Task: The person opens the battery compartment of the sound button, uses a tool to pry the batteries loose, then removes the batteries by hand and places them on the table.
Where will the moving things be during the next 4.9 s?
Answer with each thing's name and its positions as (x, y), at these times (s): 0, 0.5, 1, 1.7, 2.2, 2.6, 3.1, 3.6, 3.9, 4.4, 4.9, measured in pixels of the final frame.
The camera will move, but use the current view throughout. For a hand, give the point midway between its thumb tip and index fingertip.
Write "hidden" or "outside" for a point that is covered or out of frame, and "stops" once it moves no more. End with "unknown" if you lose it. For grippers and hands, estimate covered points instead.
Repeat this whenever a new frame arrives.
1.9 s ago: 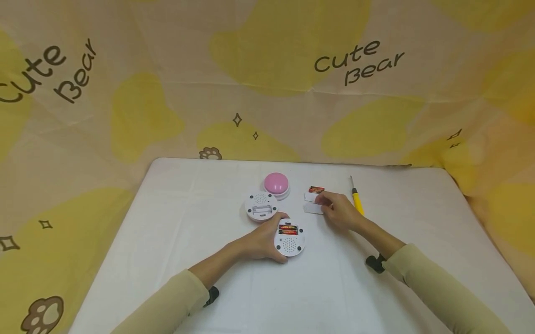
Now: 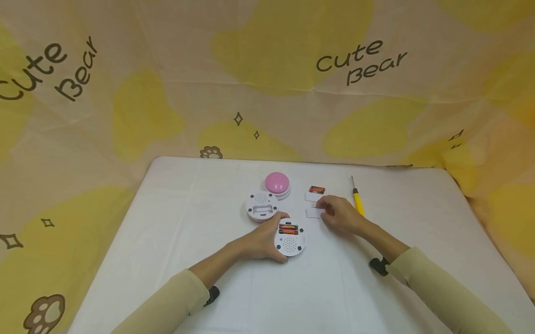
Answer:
yellow screwdriver: (357, 198) (357, 198) (357, 197) (356, 197) (357, 196) (351, 190) (340, 194) (329, 211) (324, 220) (320, 227) (319, 225)
right hand: (316, 213) (325, 202) (348, 191) (351, 200) (353, 196) (351, 189) (341, 193) (327, 211) (321, 220) (317, 225) (314, 225)

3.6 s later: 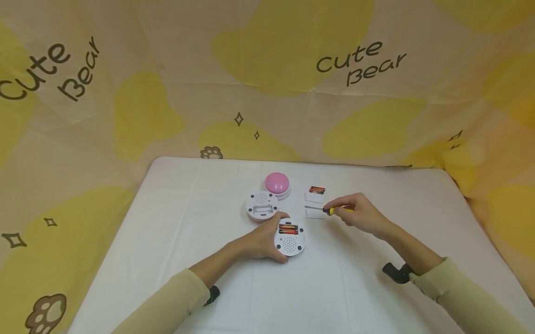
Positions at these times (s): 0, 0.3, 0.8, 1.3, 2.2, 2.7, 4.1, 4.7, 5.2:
yellow screwdriver: (329, 211) (324, 220) (319, 226) (319, 224) (317, 224) (318, 223) (321, 224) stops
right hand: (327, 211) (321, 219) (317, 225) (314, 224) (312, 228) (313, 228) stops

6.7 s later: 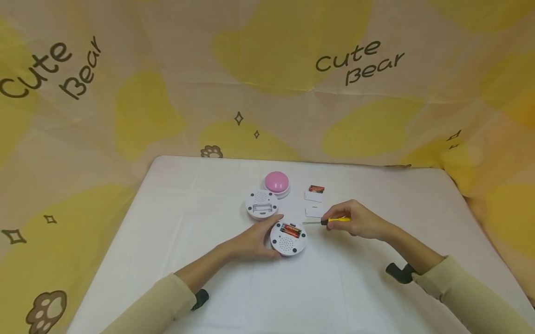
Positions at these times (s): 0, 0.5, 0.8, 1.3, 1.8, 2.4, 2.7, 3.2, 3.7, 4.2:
yellow screwdriver: (327, 221) (327, 221) (327, 219) (327, 221) (326, 221) (325, 229) (325, 230) (324, 232) stops
red and black battery: (292, 228) (295, 230) (298, 232) (300, 235) (301, 242) (297, 245) (297, 245) stops
left hand: (280, 236) (283, 238) (287, 236) (291, 235) (290, 237) (289, 239) (293, 239) (292, 236) (295, 240) (296, 239)
right hand: (322, 226) (322, 225) (322, 223) (322, 224) (322, 225) (321, 233) (321, 236) (320, 237) stops

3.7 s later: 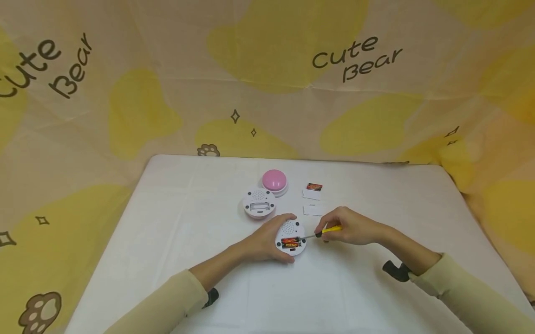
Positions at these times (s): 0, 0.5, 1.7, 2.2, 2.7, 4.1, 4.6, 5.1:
yellow screwdriver: (321, 233) (321, 231) (322, 230) (321, 230) (320, 231) (321, 231) (322, 230) (334, 209)
right hand: (316, 238) (316, 239) (316, 237) (316, 237) (316, 238) (318, 236) (319, 236) (330, 213)

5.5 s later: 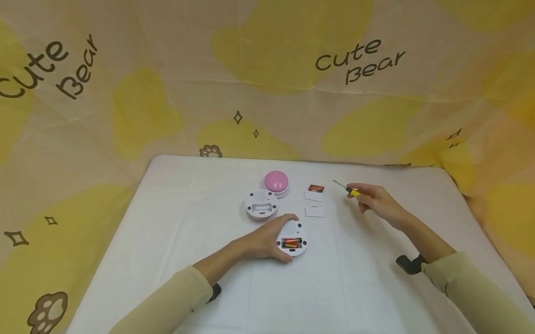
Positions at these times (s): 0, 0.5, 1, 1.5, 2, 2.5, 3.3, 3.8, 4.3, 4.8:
right hand: (349, 192) (357, 189) (354, 195) (353, 200) (351, 198) (341, 195) (300, 228) (293, 237) stops

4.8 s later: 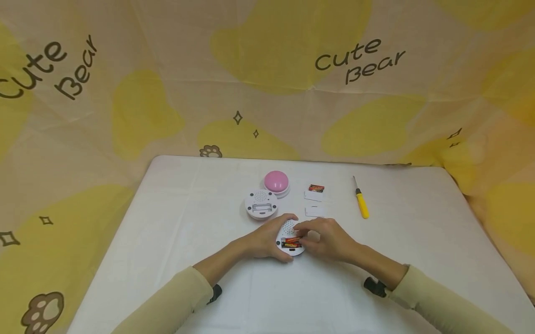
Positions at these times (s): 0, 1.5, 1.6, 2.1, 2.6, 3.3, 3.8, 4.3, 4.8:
red and black battery: (293, 239) (315, 204) stops
right hand: (294, 238) (315, 200) (316, 201) (315, 203) (315, 204) (291, 231) (285, 241) (283, 245) (283, 246)

